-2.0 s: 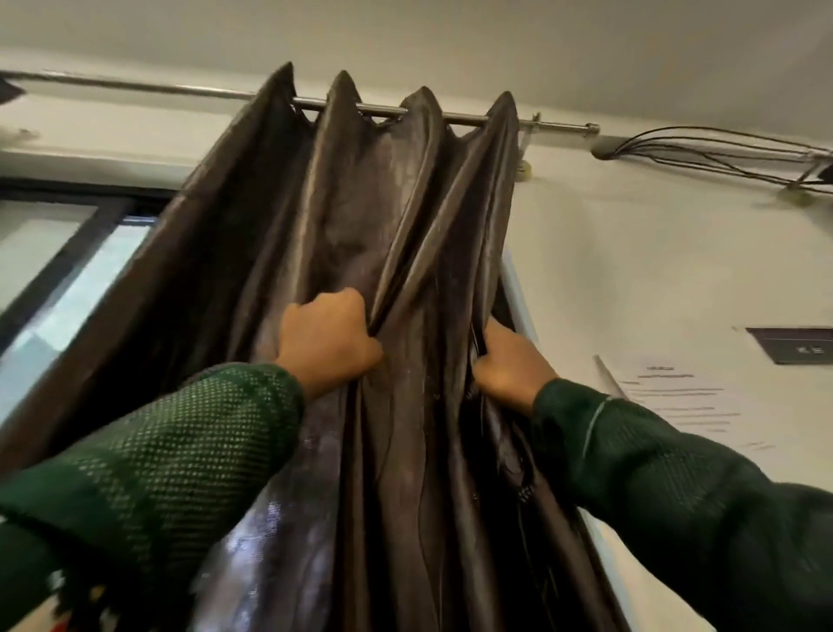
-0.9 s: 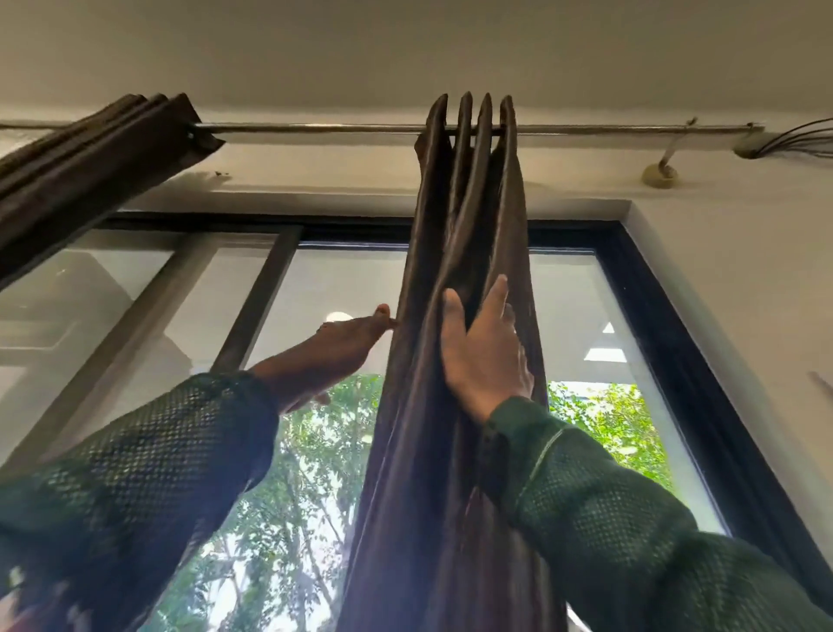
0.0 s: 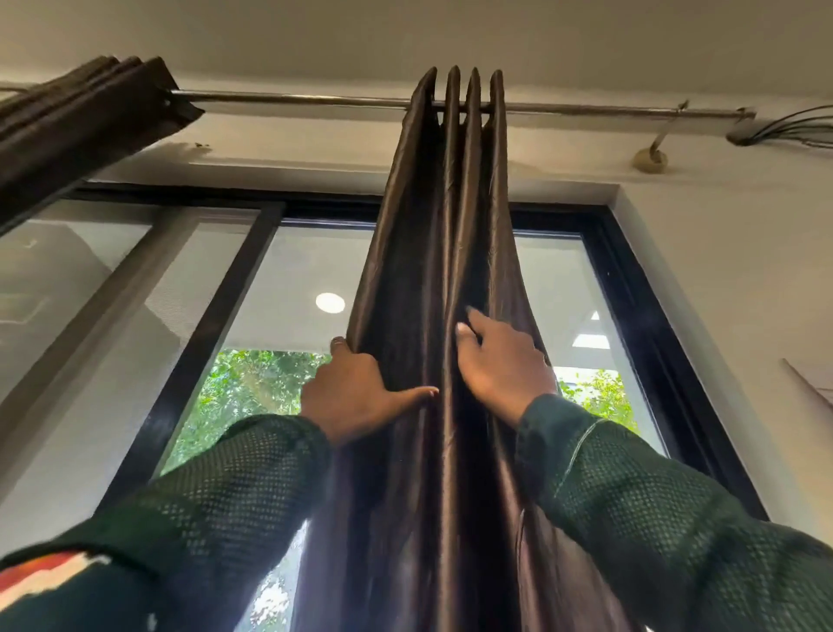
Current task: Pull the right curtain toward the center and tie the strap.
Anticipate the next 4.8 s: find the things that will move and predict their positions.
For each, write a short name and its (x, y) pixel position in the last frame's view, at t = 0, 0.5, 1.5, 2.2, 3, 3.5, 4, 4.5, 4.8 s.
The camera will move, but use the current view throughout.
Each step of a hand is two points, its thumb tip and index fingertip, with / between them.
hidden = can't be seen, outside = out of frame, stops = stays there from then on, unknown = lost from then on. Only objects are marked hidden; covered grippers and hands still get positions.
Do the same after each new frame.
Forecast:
dark brown curtain: (442, 365) (502, 379) outside (829, 466) outside outside outside outside outside
dark fabric tie strap: hidden (421, 380) (733, 383) outside outside outside hidden hidden hidden
left hand: (439, 389)/(372, 394) (519, 405)/(483, 322) outside/(797, 274) outside outside outside unknown
right hand: (458, 325)/(462, 301) (466, 311)/(526, 287) outside outside/(823, 615) outside outside unknown

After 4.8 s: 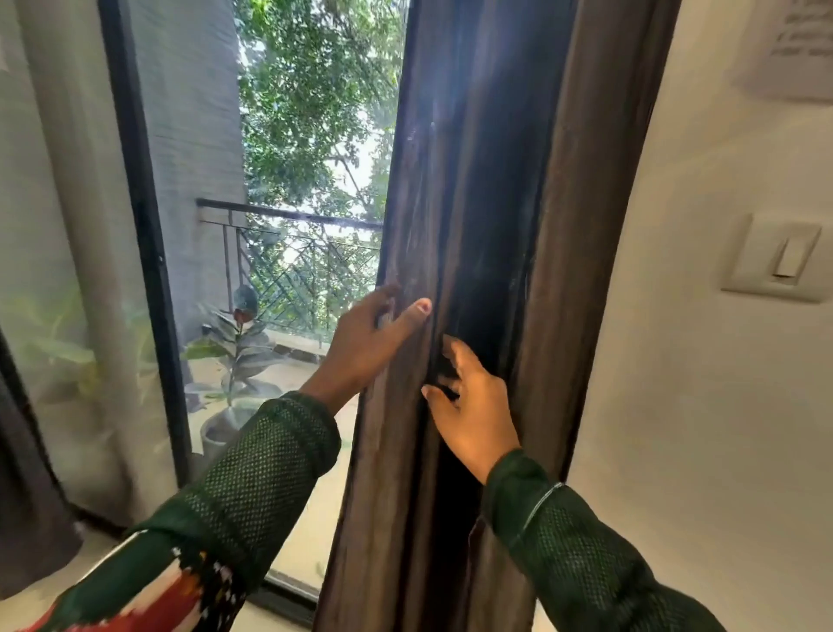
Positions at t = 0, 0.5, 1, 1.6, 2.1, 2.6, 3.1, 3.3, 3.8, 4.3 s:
dark brown curtain: (488, 293) (444, 291) (421, 287) (437, 291) (448, 314) (407, 324) (432, 313) (436, 309) (409, 314) (387, 315)
left hand: (427, 301)/(420, 293) (376, 317)/(355, 277) (250, 319)/(257, 287) (324, 334)/(315, 328) (355, 363)/(347, 377) (298, 352)/(290, 368) (308, 361)/(303, 383) (321, 370)/(317, 393) (276, 374)/(282, 382) (262, 406)/(271, 411)
right hand: (424, 387)/(438, 332) (398, 360)/(435, 299) (424, 364)/(427, 309) (363, 372)/(389, 319) (362, 488)/(363, 414) (382, 392)/(460, 324) (323, 475)/(342, 400) (310, 506)/(318, 474) (388, 404)/(464, 338) (429, 409)/(436, 400)

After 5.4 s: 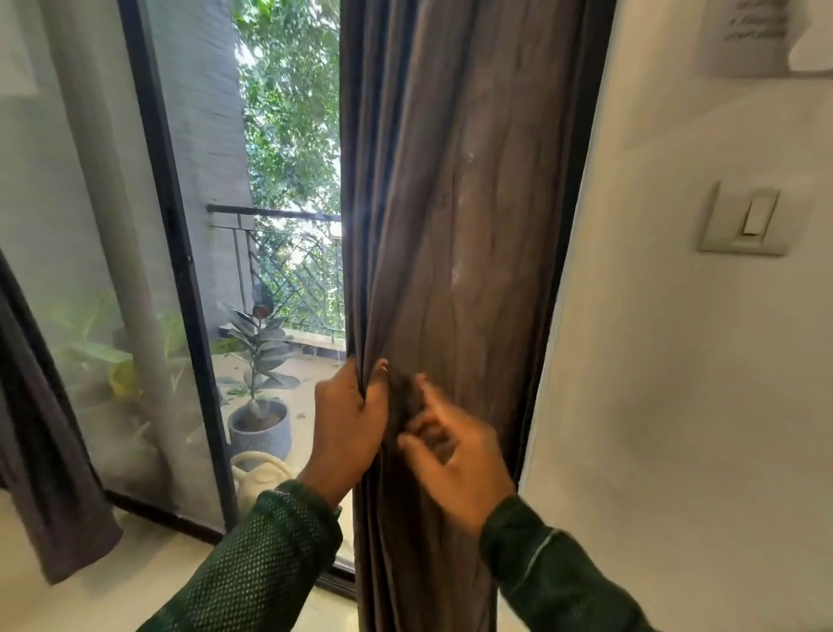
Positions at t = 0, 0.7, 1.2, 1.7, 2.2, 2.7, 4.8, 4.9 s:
dark brown curtain: (449, 300) (436, 318) (442, 316) (420, 319) (414, 324) (412, 319) outside outside
left hand: (381, 355)/(384, 374) (362, 353)/(355, 374) (414, 361)/(421, 363) (432, 379)/(422, 365) (409, 392)/(333, 309) (398, 402)/(399, 377) outside outside
right hand: (394, 438)/(410, 362) (473, 371)/(451, 374) (442, 377)/(436, 363) (406, 398)/(402, 382) (423, 390)/(437, 340) (412, 398)/(414, 359) (489, 97)/(485, 106) (489, 110)/(473, 106)

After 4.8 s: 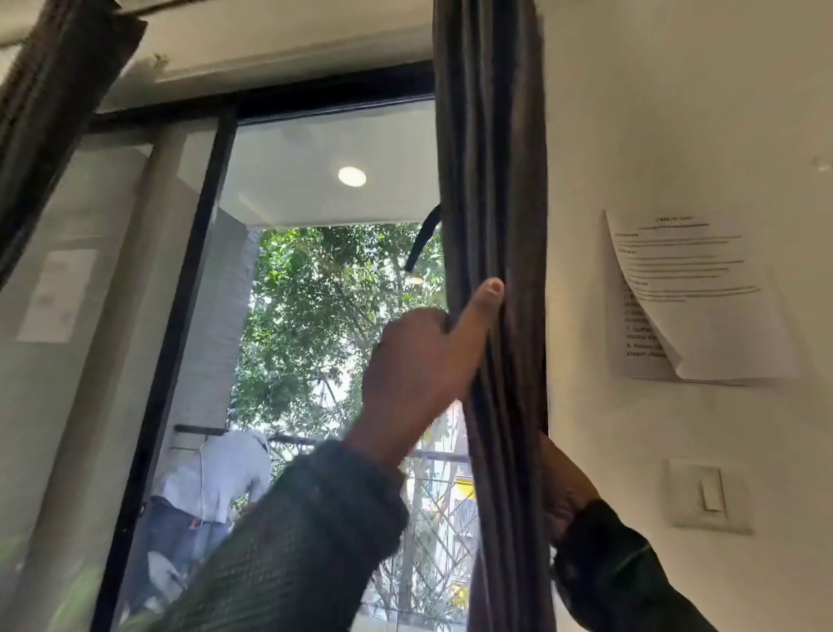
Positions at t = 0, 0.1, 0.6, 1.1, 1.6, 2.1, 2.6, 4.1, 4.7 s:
dark brown curtain: (498, 319) (483, 319) (466, 286) (460, 277) (454, 270) (474, 292) (466, 293) (440, 305) (429, 302)
dark fabric tie strap: (423, 237) (416, 251) hidden hidden hidden (408, 262) (378, 274) hidden hidden
left hand: (510, 271)/(457, 360) (506, 255)/(478, 320) (459, 280)/(435, 262) (447, 279)/(444, 274) (427, 257)/(437, 267) (447, 296)/(430, 266) (432, 276)/(406, 300) (393, 278)/(383, 294) (359, 271)/(349, 276)
right hand: (469, 431)/(466, 436) (469, 436)/(455, 424) (455, 435)/(455, 420) (480, 271)/(471, 274) (499, 282)/(480, 281) (455, 262)/(510, 238) (483, 301)/(493, 288) (396, 357)/(416, 308) (487, 302)/(501, 294)

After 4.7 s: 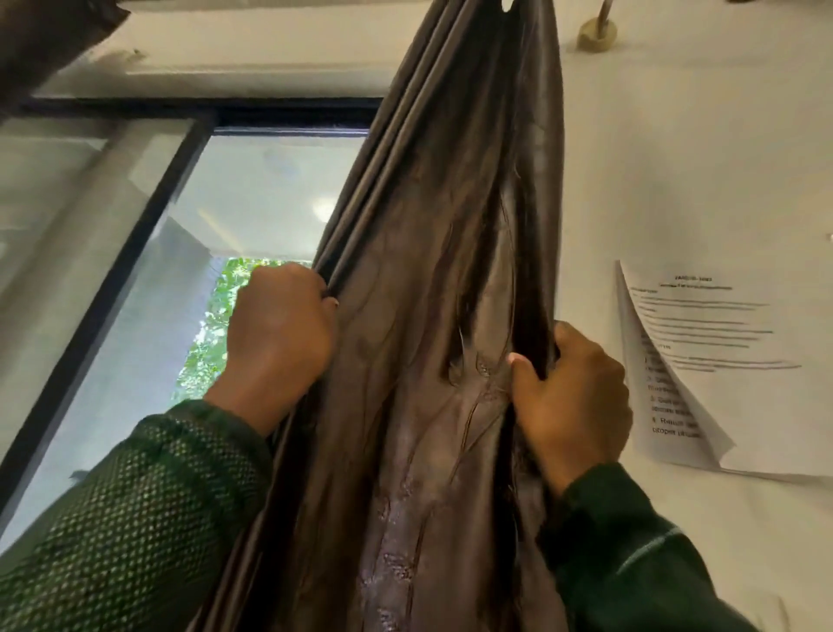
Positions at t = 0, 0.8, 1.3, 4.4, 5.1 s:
dark brown curtain: (429, 339) (452, 322) (425, 329) (484, 335) (463, 311)
dark fabric tie strap: hidden (386, 288) hidden (389, 241) (470, 204)
left hand: (337, 286)/(321, 293) (426, 314)/(400, 355) (400, 328)/(358, 257) (457, 298)/(438, 234) (456, 281)/(460, 222)
right hand: (511, 346)/(528, 337) (349, 478)/(389, 356) (443, 383)/(455, 371) (551, 284)/(554, 289) (483, 210)/(472, 197)

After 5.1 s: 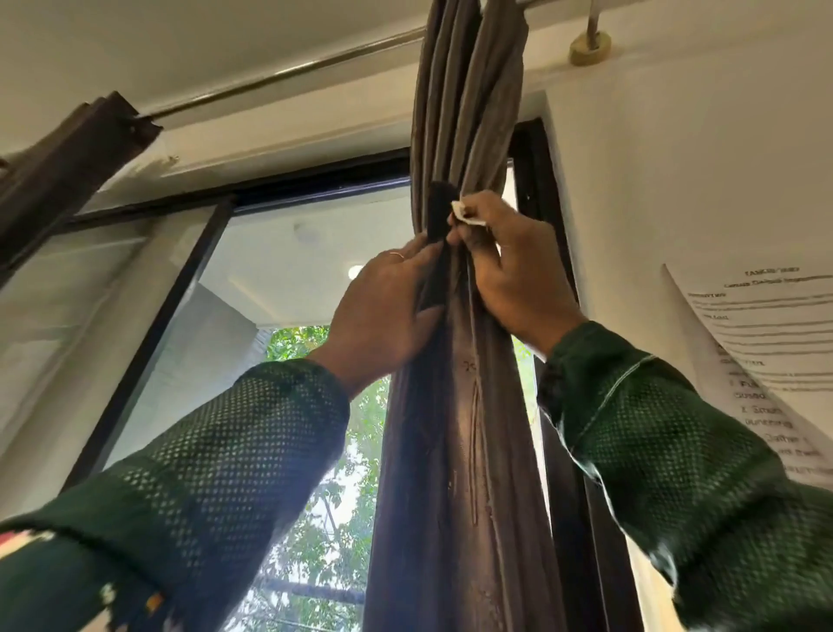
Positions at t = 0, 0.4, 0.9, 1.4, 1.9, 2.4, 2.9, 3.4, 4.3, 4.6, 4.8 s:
dark brown curtain: (462, 345) (448, 341) (434, 341) (439, 330) (442, 322) (435, 333) (447, 341) (405, 347) outside outside outside
dark fabric tie strap: (449, 215) (460, 231) (462, 208) (456, 217) (473, 197) (439, 258) (445, 277) (416, 274) hidden hidden hidden
left hand: (448, 310)/(445, 241) (441, 232)/(440, 237) (444, 231)/(462, 232) (453, 218)/(447, 214) (469, 170)/(470, 127) (440, 238)/(441, 243) (429, 278)/(450, 276) (378, 257)/(384, 247) outside outside outside
right hand: (464, 219)/(450, 207) (454, 207)/(461, 192) (437, 193)/(448, 200) (451, 195)/(450, 189) (452, 157)/(474, 148) (445, 268)/(448, 265) (444, 282)/(456, 293) (439, 289)/(443, 302) outside outside unknown

